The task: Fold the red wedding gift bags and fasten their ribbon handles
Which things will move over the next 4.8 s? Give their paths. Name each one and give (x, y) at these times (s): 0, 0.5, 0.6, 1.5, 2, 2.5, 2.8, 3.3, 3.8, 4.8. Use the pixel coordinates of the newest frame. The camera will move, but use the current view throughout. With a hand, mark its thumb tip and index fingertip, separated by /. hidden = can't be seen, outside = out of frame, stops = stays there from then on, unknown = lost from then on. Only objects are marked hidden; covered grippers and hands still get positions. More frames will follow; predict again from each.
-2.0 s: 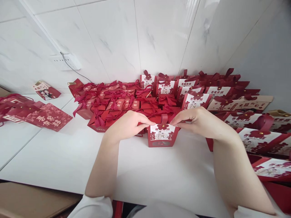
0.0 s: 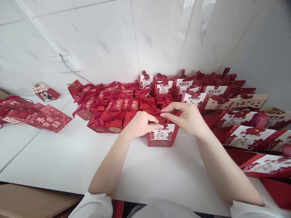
red wedding gift bag with white card and loop handle: (162, 134) (162, 133) (162, 134) (160, 136) (159, 136) (157, 137) (158, 135) (161, 134) stops
left hand: (163, 126)/(154, 131) (167, 124)/(159, 129) (167, 125)/(156, 130) (168, 124)/(156, 131) (166, 127)/(162, 130) (147, 130)/(151, 126) (150, 128)/(152, 130) (152, 134)/(145, 132) (152, 134)/(144, 131) (147, 126)/(147, 129)
right hand: (163, 114)/(163, 114) (162, 112)/(162, 112) (162, 112)/(162, 112) (161, 111)/(165, 119) (164, 113)/(165, 122) (172, 131)/(167, 131) (171, 127)/(170, 132) (172, 132)/(176, 135) (172, 130)/(180, 132) (171, 128)/(176, 130)

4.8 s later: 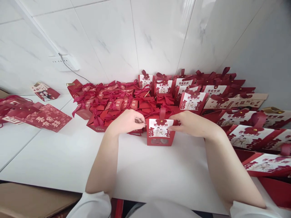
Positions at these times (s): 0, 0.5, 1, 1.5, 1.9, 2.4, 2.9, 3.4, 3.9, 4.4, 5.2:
red wedding gift bag with white card and loop handle: (161, 131) (162, 130) (162, 128) (160, 121) (153, 111) (157, 114) (165, 106) (161, 103) (162, 102) (166, 97) (164, 101)
left hand: (146, 126)/(146, 128) (148, 126)/(147, 130) (150, 125)/(147, 128) (147, 109)/(146, 111) (138, 97)/(140, 98) (141, 99)/(142, 101) (153, 106)/(151, 107) (147, 103)/(147, 103) (146, 101)/(146, 105) (151, 106)/(151, 109) (150, 104)/(155, 105)
right hand: (170, 127)/(176, 130) (172, 127)/(179, 129) (178, 118)/(172, 120) (180, 102)/(181, 102) (171, 102)/(172, 107) (175, 101)/(174, 107) (184, 93)/(182, 96) (175, 103)/(176, 105) (178, 102)/(179, 105) (184, 94)/(180, 99) (184, 93)/(180, 99)

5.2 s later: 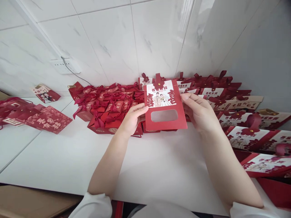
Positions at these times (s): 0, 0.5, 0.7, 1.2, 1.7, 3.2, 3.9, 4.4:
red wedding gift bag with white card and loop handle: (163, 104) (151, 97) (153, 96) (156, 95) (147, 90) (146, 90) (147, 90) (145, 90)
left hand: (151, 107)/(155, 107) (136, 99)/(141, 98) (137, 100)/(143, 97) (139, 101)/(146, 99) (145, 104)/(144, 111) (131, 98)/(141, 99) (131, 97)/(142, 99) (128, 98)/(135, 94)
right hand: (183, 96)/(179, 101) (164, 124)/(164, 94) (161, 121)/(162, 96) (159, 122)/(164, 93) (152, 123)/(168, 90) (166, 115)/(170, 126) (169, 120)/(175, 127) (162, 115)/(165, 122)

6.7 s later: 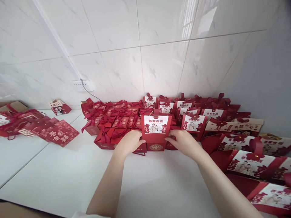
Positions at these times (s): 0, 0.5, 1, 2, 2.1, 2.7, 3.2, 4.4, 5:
red wedding gift bag with white card and loop handle: (156, 129) (157, 133) (162, 150) (166, 152) stops
right hand: (167, 137)/(169, 142) (172, 139)/(167, 142) (178, 157)/(181, 161) (170, 138)/(166, 137) (170, 142)/(168, 140) (173, 143)/(177, 145) (173, 144)/(178, 146) (171, 145)/(175, 147) (171, 145)/(176, 147)

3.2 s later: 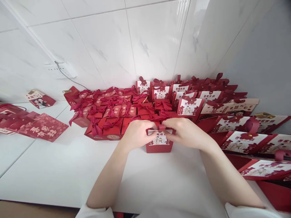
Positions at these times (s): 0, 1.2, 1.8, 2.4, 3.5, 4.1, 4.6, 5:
left hand: (155, 132)/(155, 133) (159, 133)/(156, 133) (159, 132)/(149, 136) (158, 133)/(151, 136) (158, 133)/(152, 134) (154, 134)/(154, 135) (153, 134)/(153, 138) (154, 134)/(153, 138)
right hand: (167, 132)/(173, 133) (166, 132)/(170, 135) (165, 133)/(171, 134) (164, 133)/(166, 136) (164, 132)/(165, 134) (160, 134)/(163, 134) stops

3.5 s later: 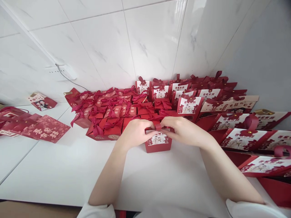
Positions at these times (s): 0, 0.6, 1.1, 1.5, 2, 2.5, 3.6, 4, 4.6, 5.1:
right hand: (163, 130)/(165, 133) (160, 133)/(163, 133) (159, 134)/(161, 135) (159, 134)/(162, 134) (159, 133)/(161, 132) (160, 134)/(163, 136) (160, 133)/(165, 133) (161, 131)/(165, 131) (165, 131)/(170, 136) (163, 132)/(165, 134)

